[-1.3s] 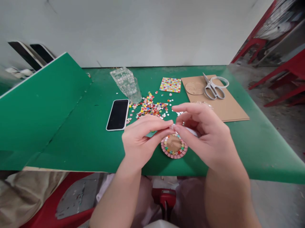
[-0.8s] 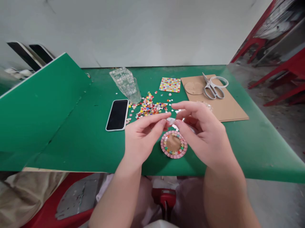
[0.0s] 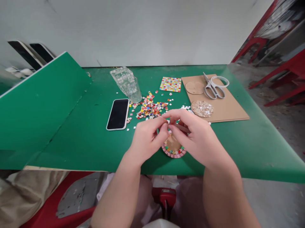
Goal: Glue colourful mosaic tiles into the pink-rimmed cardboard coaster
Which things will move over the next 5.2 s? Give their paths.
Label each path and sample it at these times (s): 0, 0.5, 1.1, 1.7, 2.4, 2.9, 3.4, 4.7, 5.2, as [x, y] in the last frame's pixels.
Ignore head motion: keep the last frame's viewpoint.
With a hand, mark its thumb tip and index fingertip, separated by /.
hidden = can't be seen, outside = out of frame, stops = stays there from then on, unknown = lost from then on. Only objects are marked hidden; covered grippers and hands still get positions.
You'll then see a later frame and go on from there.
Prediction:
left hand: [167, 125]/[167, 133] [163, 123]/[166, 123] [161, 118]/[167, 123] [158, 113]/[159, 107] [163, 115]/[164, 109] [168, 119]/[169, 111] [169, 122]/[171, 114] [169, 123]/[169, 117] [170, 124]/[170, 117]
right hand: [175, 127]/[161, 120] [172, 122]/[161, 119] [169, 123]/[161, 124] unknown

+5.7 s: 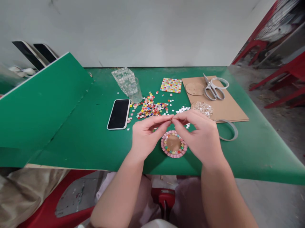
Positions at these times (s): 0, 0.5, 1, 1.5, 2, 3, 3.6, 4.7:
small pale mosaic tile: hidden hidden [172, 119] [163, 117] [163, 117] [166, 120] [166, 119] hidden
left hand: [170, 123]/[171, 117] [170, 123]/[172, 116] [170, 121]/[171, 116] [162, 117]/[163, 111] [161, 116]/[163, 113] [165, 118]/[168, 116] [167, 118]/[169, 115] [172, 126]/[174, 110]
right hand: [177, 120]/[173, 122] [176, 120]/[172, 122] [178, 119]/[176, 121] [199, 116]/[193, 109] [192, 111]/[188, 110] [182, 122]/[170, 118] [180, 124]/[167, 121] [176, 125]/[171, 124]

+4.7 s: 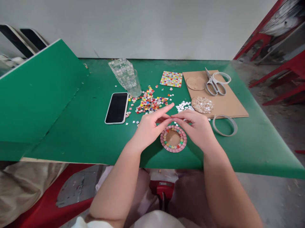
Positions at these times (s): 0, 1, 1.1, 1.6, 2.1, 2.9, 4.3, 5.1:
left hand: [172, 121]/[174, 105] [165, 125]/[167, 127] [165, 126]/[167, 129] [166, 127]/[168, 129] [167, 129]/[170, 131] [170, 128]/[169, 131] [167, 129]/[166, 132] [167, 129]/[165, 132]
right hand: [176, 119]/[170, 119] [173, 129]/[171, 129] [172, 129]/[170, 129] [172, 129]/[170, 129] [173, 129]/[169, 129] [176, 128]/[174, 130] [172, 129]/[171, 130] [173, 128]/[171, 130]

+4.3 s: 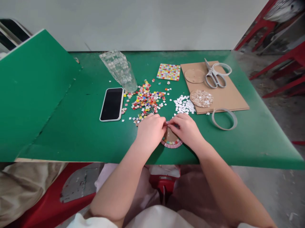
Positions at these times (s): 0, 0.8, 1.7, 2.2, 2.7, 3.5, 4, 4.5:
pink-rimmed round cardboard coaster: [171, 135] [171, 135] [172, 135] [172, 134] [172, 132] [171, 122] [171, 123] [171, 126]
left hand: [164, 125]/[163, 128] [164, 125]/[162, 128] [164, 125]/[163, 128] [165, 124]/[163, 128] [169, 124]/[168, 118] [172, 114]/[170, 109] [171, 115]/[172, 105] [171, 117]/[171, 110]
right hand: [170, 124]/[169, 126] [171, 124]/[169, 125] [171, 124]/[169, 126] [171, 123]/[170, 124] [174, 123]/[174, 119] [175, 114]/[174, 114] [176, 113]/[174, 113] [175, 116]/[171, 115]

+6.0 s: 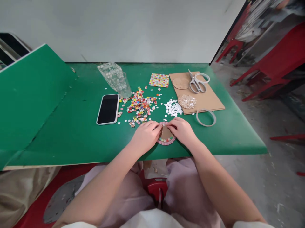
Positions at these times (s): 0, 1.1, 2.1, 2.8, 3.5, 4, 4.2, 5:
pink-rimmed round cardboard coaster: [165, 134] [165, 134] [160, 137] stops
left hand: [160, 131]/[163, 126] [161, 132]/[163, 127] [148, 127]/[151, 123] [157, 130]/[160, 128] [156, 132]/[156, 131] [153, 129]/[153, 122] [146, 122]/[150, 118] [150, 114]/[151, 113]
right hand: [169, 125]/[166, 127] [165, 124]/[163, 125] [175, 129]/[171, 127] [172, 122]/[166, 118] [158, 118]/[149, 119] [159, 114]/[156, 113] [155, 113]/[150, 109] [158, 113]/[158, 114]

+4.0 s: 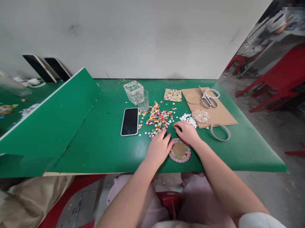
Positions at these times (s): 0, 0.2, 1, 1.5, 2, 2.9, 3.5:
left hand: [173, 142]/[171, 135] [167, 136]/[169, 131] [168, 127]/[168, 126] [168, 126]/[170, 123] [167, 125]/[169, 121] [185, 125]/[185, 117] [186, 121]/[189, 117]
right hand: [177, 128]/[172, 126] [172, 126]/[167, 123] [175, 126]/[174, 127] [175, 125]/[169, 121] [175, 122]/[172, 120] [200, 114]/[197, 113] [201, 118]/[201, 115]

